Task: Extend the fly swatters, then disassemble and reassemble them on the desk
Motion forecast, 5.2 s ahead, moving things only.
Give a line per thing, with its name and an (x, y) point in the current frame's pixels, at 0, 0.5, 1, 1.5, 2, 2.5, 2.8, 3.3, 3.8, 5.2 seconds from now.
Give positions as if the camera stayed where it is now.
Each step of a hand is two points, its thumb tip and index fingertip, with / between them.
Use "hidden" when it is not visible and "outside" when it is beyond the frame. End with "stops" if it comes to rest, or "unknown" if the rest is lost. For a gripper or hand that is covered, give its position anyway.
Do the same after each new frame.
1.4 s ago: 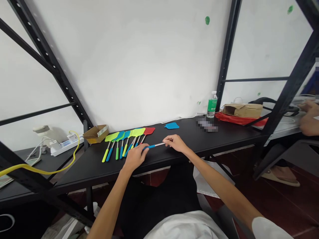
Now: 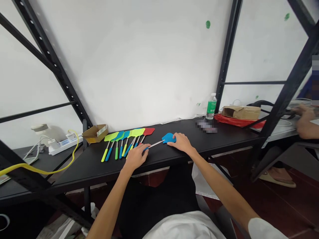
telescopic swatter rod with blue grip: (154, 145) (154, 144) (154, 146) (154, 145) (154, 145) (154, 146) (153, 146) (151, 146) (137, 137) (141, 148)
blue fly swatter head: (168, 138) (168, 143) (172, 142) (173, 141) (174, 137) (174, 138) (171, 138) (169, 138) (140, 118) (152, 131)
left hand: (148, 150)/(151, 146) (148, 150)/(151, 146) (148, 150)/(151, 146) (148, 150)/(151, 146) (148, 150)/(151, 146) (148, 151)/(151, 147) (148, 150)/(150, 147) (148, 149)/(149, 148) (135, 147)/(139, 140) (122, 142)/(122, 142)
right hand: (169, 143)/(174, 139) (167, 144)/(171, 142) (169, 143)/(174, 136) (171, 145)/(175, 132) (172, 138)/(175, 132) (171, 139)/(175, 131) (169, 139)/(173, 131) (167, 140)/(172, 132) (169, 139)/(171, 130) (168, 140)/(167, 139)

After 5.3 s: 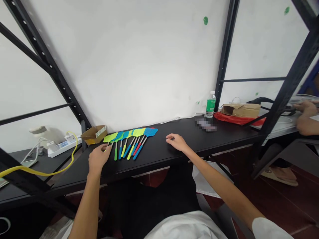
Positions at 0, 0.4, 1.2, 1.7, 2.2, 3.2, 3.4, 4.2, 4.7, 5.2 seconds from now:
neon yellow fly swatter: (108, 144) (112, 145) (152, 121) (168, 134) (166, 137) stops
left hand: (111, 147)/(108, 146) (111, 154)/(110, 153) (142, 143)/(143, 136) (162, 149)/(162, 151) (160, 147)/(159, 155) (149, 148)/(148, 153) (149, 149)/(148, 150) (150, 149)/(147, 157) (148, 148)/(146, 153) (150, 149)/(148, 152)
right hand: (168, 140)/(166, 139) (168, 140)/(167, 139) (168, 132)/(165, 134) (167, 131)/(164, 135) (166, 131)/(165, 136) (177, 123)/(177, 126) (175, 125)/(175, 128) (174, 125)/(173, 128) (175, 125)/(173, 128) (170, 128)/(170, 128)

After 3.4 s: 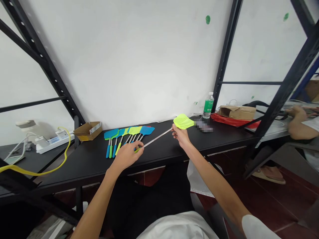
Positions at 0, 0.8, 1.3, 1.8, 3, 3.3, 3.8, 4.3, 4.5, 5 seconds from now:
neon yellow fly swatter: (161, 135) (160, 135) (159, 135) (158, 136) (153, 134) (150, 135) (148, 132) (152, 130) (143, 128) (133, 132)
left hand: (144, 148)/(143, 149) (145, 148)/(142, 156) (143, 147)/(141, 152) (145, 148)/(143, 151) unknown
right hand: (172, 125)/(172, 128) (171, 124)/(170, 128) (172, 125)/(170, 127) (167, 128)/(167, 128) (187, 121)/(190, 121) (193, 120)/(196, 120) (194, 118)/(193, 119) (190, 119)/(188, 122) (189, 118)/(187, 122) (188, 119)/(186, 120)

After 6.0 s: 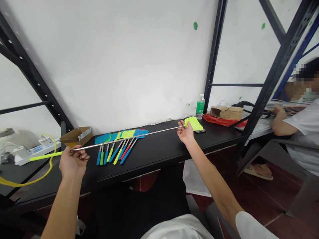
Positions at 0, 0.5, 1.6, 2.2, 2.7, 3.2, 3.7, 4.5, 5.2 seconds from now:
neon yellow fly swatter: (121, 139) (127, 140) (134, 135) (121, 142) (116, 142) (122, 144) (126, 146) (150, 144) (149, 136)
left hand: (73, 148)/(80, 148) (60, 152)/(69, 152) (97, 138)/(105, 139) (75, 141)/(80, 148) (75, 140)/(76, 150) (105, 137)/(109, 145) (117, 139)/(123, 145) (131, 150)/(133, 155) (149, 152)/(152, 147)
right hand: (188, 122)/(183, 122) (195, 122)/(187, 121) (176, 123)/(172, 124) (176, 131)/(174, 127) (173, 131)/(172, 127) (158, 137)/(156, 135) (152, 140)/(150, 138) (169, 130)/(165, 130) (150, 142)/(148, 140)

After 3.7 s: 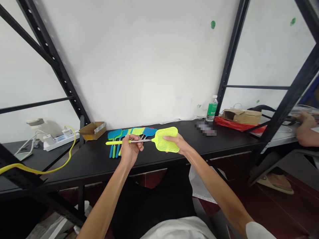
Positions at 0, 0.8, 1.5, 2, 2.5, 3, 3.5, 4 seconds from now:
telescopic swatter rod with blue grip: (143, 138) (143, 138) (143, 138) (143, 138) (138, 142) (132, 144) (137, 144) (160, 140)
blue fly swatter head: (149, 132) (149, 132) (149, 132) (149, 132) (146, 132) (140, 133) (149, 131) (177, 122)
neon yellow fly swatter: (145, 140) (167, 141) (164, 133) (188, 132) stops
left hand: (131, 134)/(137, 141) (143, 145)/(144, 151) (160, 149)/(162, 145) (143, 149)/(144, 147) (133, 148)/(136, 146) (130, 148)/(127, 147) (133, 145)/(132, 145) (153, 144)/(154, 141)
right hand: (164, 137)/(161, 136) (181, 129)/(177, 129) (160, 139)/(159, 138) (191, 136)/(190, 137) (190, 136)/(191, 135) (189, 135)/(191, 134) (185, 130)/(185, 130) (168, 129)/(163, 132)

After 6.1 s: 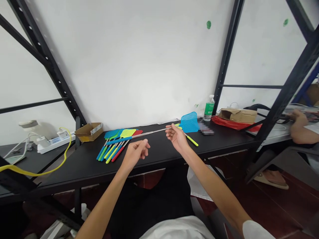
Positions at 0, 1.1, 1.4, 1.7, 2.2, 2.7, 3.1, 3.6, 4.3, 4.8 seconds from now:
telescopic swatter rod with blue grip: (141, 135) (132, 139) (126, 137) (127, 134) (138, 134) (134, 134) (126, 136) (121, 137) (113, 138) (109, 139)
blue fly swatter head: (189, 123) (193, 123) (203, 120) (198, 120) (204, 121) (212, 119) (207, 121) (202, 122) (199, 121) (198, 123)
left hand: (146, 141)/(149, 149) (124, 136)/(120, 150) (109, 135)/(103, 149) (105, 134)/(103, 145) (115, 135)/(109, 145) (99, 136)/(93, 149) (92, 135)/(92, 148) (103, 135)/(102, 143) (93, 137)/(92, 145) (88, 137)/(88, 146)
right hand: (172, 123)/(168, 127) (181, 117)/(175, 125) (192, 115)/(187, 121) (185, 117)/(180, 122) (182, 119)/(176, 125) (191, 118)/(187, 123) (184, 120)/(180, 124) (181, 122)/(178, 124) (193, 119)/(188, 123) (191, 120)/(187, 123)

